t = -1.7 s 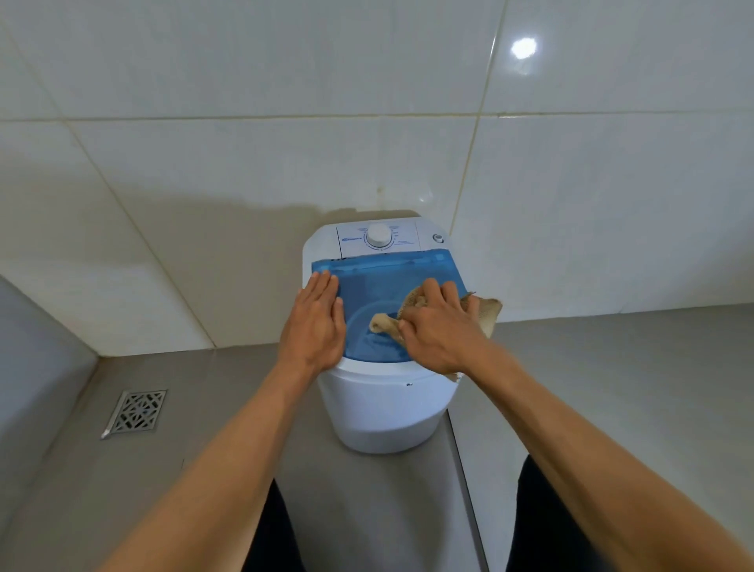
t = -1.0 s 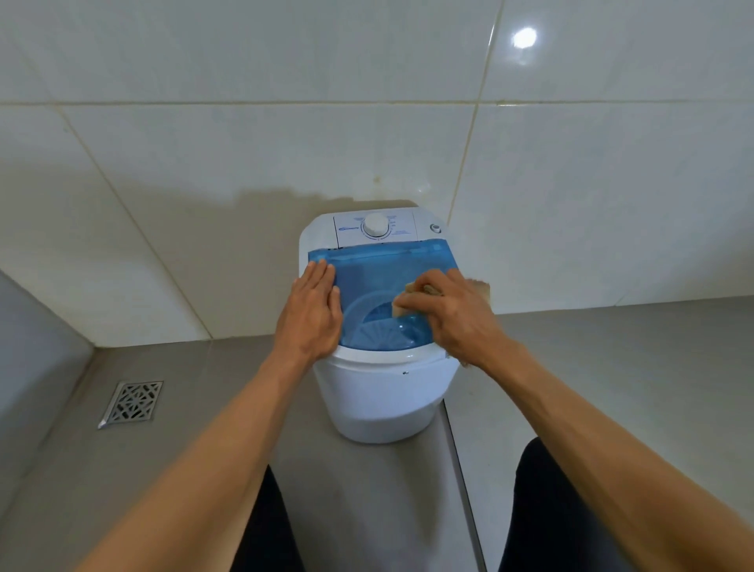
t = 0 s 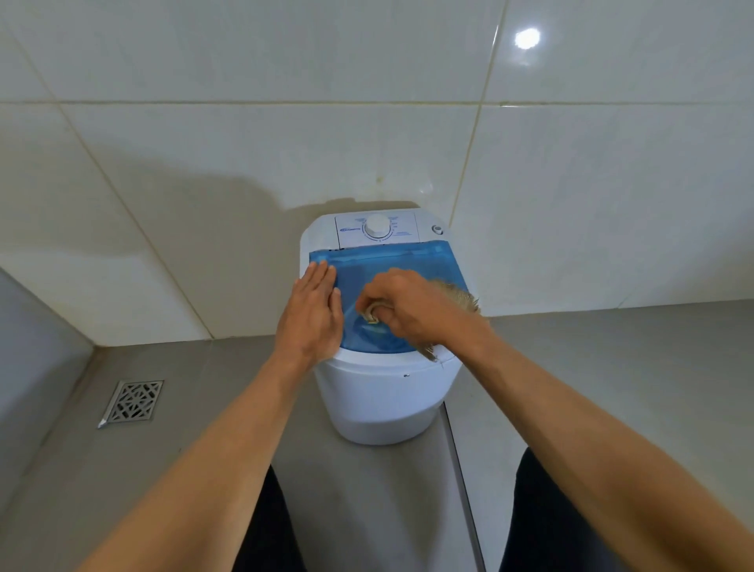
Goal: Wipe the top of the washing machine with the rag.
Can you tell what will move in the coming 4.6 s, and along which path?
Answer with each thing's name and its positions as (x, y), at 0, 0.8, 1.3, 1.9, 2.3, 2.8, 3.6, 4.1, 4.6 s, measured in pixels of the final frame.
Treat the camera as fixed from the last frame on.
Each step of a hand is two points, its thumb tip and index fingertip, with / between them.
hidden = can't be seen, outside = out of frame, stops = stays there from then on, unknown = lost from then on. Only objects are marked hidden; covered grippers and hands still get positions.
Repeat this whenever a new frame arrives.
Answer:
tan frayed rag: (438, 304) (438, 314) (436, 314) (433, 311) (422, 331) (408, 330) (423, 288) (388, 320) (357, 252)
left hand: (333, 289)/(327, 264) (333, 288)/(327, 265) (332, 287)/(327, 263) (334, 289)/(328, 265) (334, 289)/(328, 264) (334, 289)/(329, 265) (335, 285)/(328, 263) (287, 260)/(303, 253) (292, 257)/(293, 247)
right hand: (375, 308)/(362, 311) (375, 311)/(367, 309) (400, 309)/(391, 313) (426, 300)/(408, 305) (397, 328)/(386, 320) (377, 341)/(365, 307) (387, 291)/(390, 256) (318, 338)/(311, 300) (296, 260)/(298, 229)

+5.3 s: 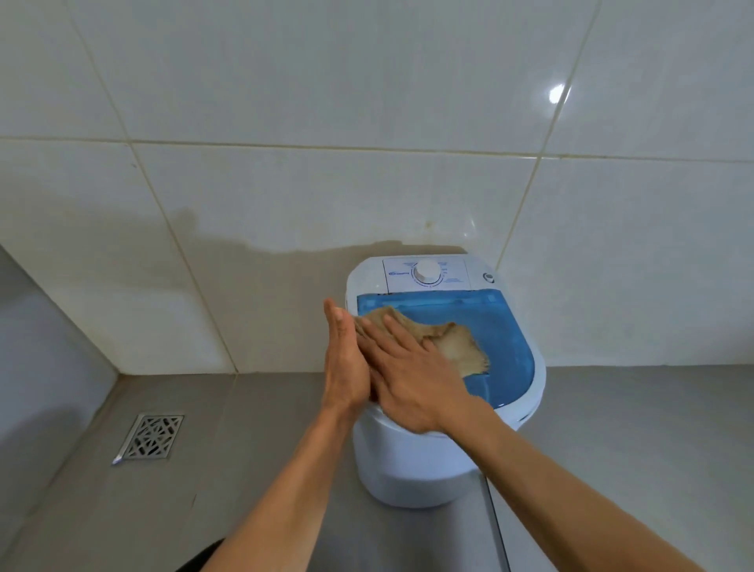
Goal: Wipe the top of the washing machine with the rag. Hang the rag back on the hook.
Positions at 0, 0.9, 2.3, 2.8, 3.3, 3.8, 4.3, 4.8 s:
tan frayed rag: (429, 344) (502, 354) (494, 382) (486, 403) (494, 396) (494, 362) (455, 363) (450, 326)
left hand: (346, 304)/(339, 299) (377, 316)/(354, 299) (407, 328)/(371, 305) (408, 329)/(372, 306) (408, 329)/(372, 305) (407, 331)/(373, 305) (415, 331)/(401, 292) (395, 268)/(396, 276)
right hand: (365, 366)/(353, 324) (475, 366)/(477, 326) (479, 411)/(476, 370) (456, 422)/(483, 388) (468, 417)/(502, 390) (446, 349)/(452, 311) (476, 341)/(477, 331) (473, 268)/(472, 267)

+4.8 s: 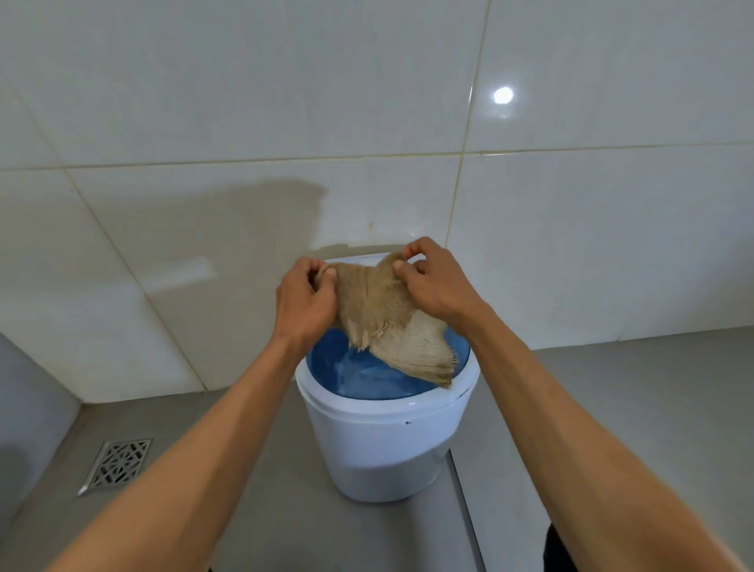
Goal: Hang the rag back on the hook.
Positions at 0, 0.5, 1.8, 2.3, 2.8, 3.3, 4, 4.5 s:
tan frayed rag: (384, 316) (348, 208) hidden hidden hidden hidden hidden hidden
left hand: (328, 267)/(330, 275) (272, 144)/(279, 149) unknown
right hand: (398, 260)/(398, 259) (381, 221)/(367, 160) unknown

